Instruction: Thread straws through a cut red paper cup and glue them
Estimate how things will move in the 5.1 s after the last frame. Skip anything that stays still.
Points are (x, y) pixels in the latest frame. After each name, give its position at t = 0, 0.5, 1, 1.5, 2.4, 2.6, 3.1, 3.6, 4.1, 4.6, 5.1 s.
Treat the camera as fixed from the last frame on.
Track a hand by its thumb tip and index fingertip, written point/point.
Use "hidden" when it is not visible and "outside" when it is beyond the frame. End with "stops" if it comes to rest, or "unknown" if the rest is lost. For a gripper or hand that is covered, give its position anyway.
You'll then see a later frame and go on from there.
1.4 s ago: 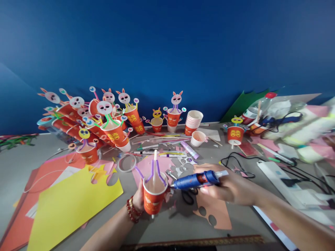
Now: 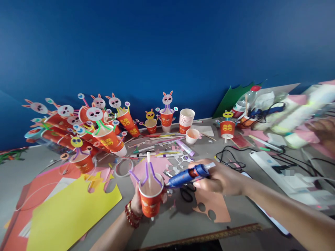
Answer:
blue hot glue gun: (191, 175) (192, 176) (192, 177) (193, 176) (217, 139) (209, 141) (206, 143) stops
left hand: (143, 178)/(161, 181) (142, 179)/(161, 183) (142, 179)/(161, 181) (141, 180)/(162, 183) (140, 179)/(158, 181) (142, 179)/(160, 184) (141, 179)/(159, 186) (142, 179)/(161, 189) stops
right hand: (197, 181)/(203, 181) (199, 182)/(207, 181) (200, 182)/(207, 181) (201, 182)/(207, 182) (216, 141)/(216, 137) (214, 146)/(214, 143) (176, 190)/(173, 182) (169, 188)/(168, 189) (168, 185)/(168, 187) stops

